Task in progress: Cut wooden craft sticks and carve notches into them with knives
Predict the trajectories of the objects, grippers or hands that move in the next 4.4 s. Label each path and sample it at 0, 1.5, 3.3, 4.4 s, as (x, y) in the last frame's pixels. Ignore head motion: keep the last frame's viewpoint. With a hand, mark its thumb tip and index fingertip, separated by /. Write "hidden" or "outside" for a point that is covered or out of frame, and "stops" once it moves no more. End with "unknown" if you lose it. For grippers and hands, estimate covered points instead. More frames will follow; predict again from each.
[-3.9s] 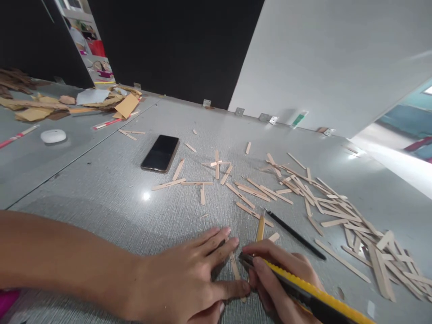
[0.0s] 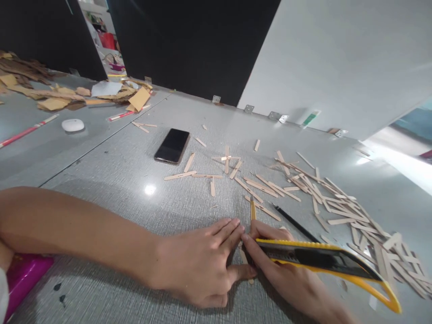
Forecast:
large yellow and black utility knife: (317, 259) (318, 266) (314, 278) (321, 273)
left hand: (233, 292)/(256, 260) (235, 294)/(260, 271) (234, 290)/(257, 266) (234, 290)/(256, 268)
right hand: (245, 236)/(248, 247) (262, 236)/(257, 240) (251, 235)/(258, 255) (254, 234)/(265, 259)

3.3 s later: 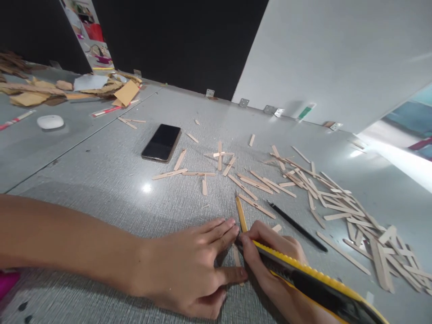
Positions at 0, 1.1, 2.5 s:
notched wooden craft stick: (236, 257) (237, 259) (227, 275)
left hand: (226, 295)/(250, 268) (225, 296)/(249, 270) (235, 286)/(232, 281)
right hand: (243, 235)/(251, 256) (247, 234)/(258, 261) (256, 238)/(259, 241)

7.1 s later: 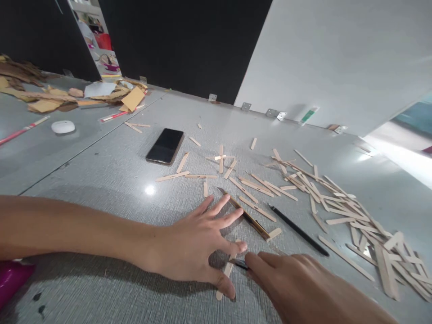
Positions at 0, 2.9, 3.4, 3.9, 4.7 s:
large yellow and black utility knife: (244, 265) hidden hidden hidden (400, 317)
notched wooden craft stick: (227, 270) (228, 268) (223, 251) (234, 242) (240, 254)
left hand: (240, 314)/(250, 252) (236, 311)/(249, 246) (236, 268)/(232, 250) (225, 239)/(226, 244) (236, 254)/(244, 259)

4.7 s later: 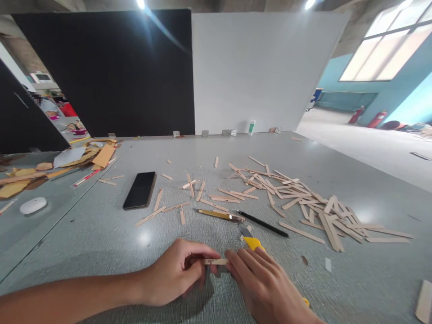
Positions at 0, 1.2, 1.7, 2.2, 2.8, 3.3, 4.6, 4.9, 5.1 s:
notched wooden craft stick: (217, 262) (219, 279) (218, 269) (218, 270) (218, 269) (212, 273) (217, 284) stops
left hand: (212, 263)/(223, 265) (214, 269)/(218, 271) (206, 271)/(216, 274) (213, 266)/(196, 287) (216, 264)/(195, 285) (216, 278)/(207, 295) (214, 287)/(198, 312) stops
right hand: (234, 263)/(223, 263) (227, 267)/(228, 282) (230, 268)/(225, 278) (228, 274)/(220, 277) (229, 273)/(222, 279) (229, 275)/(220, 282) (228, 283)/(217, 296) (227, 281)/(214, 286) (227, 282)/(213, 281)

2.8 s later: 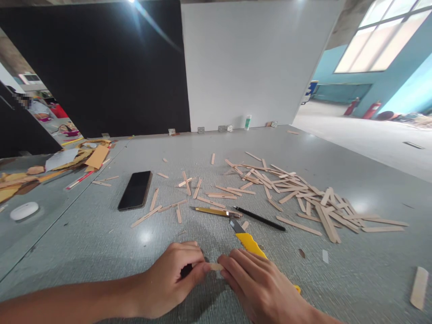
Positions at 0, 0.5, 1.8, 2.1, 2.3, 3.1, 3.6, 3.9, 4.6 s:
notched wooden craft stick: (215, 267) (210, 271) (214, 282) (214, 282) (214, 282) (213, 284) (213, 285) (215, 286) (211, 283)
left hand: (213, 262)/(192, 284) (213, 276)/(204, 293) (211, 285)/(196, 311) (214, 282)/(196, 312) (213, 284)/(194, 313) (210, 288)/(191, 312) (209, 289)/(190, 311) (211, 289)/(190, 312) (212, 289)/(197, 314)
right hand: (226, 271)/(219, 276) (226, 273)/(218, 280) (225, 280)/(215, 294) (224, 278)/(211, 284) (224, 279)/(210, 280) (222, 280)/(217, 295) (223, 281)/(221, 301) (225, 276)/(214, 284) (223, 283)/(212, 290)

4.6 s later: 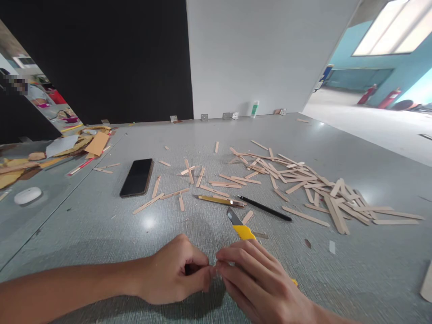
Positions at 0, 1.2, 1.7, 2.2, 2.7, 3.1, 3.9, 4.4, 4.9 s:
notched wooden craft stick: (215, 270) (221, 258) (212, 270) (221, 260) (222, 261) (221, 262) (215, 263) stops
slim gold craft knife: (219, 200) (219, 200) (219, 200) (219, 200) (219, 200) (219, 200) (220, 201) (217, 224) (214, 235)
left hand: (216, 276)/(200, 297) (215, 263)/(207, 289) (210, 282)/(208, 284) (212, 266)/(206, 273) (212, 266)/(204, 275) (211, 264)/(207, 271) (196, 228)/(199, 224) (210, 235)/(205, 225) (206, 234)/(208, 233)
right hand: (228, 271)/(216, 276) (237, 260)/(220, 250) (228, 280)/(214, 277) (241, 256)/(224, 257) (241, 252)/(223, 251) (240, 256)/(221, 252) (251, 212)/(245, 220) (251, 210)/(247, 219) (232, 230)/(238, 245)

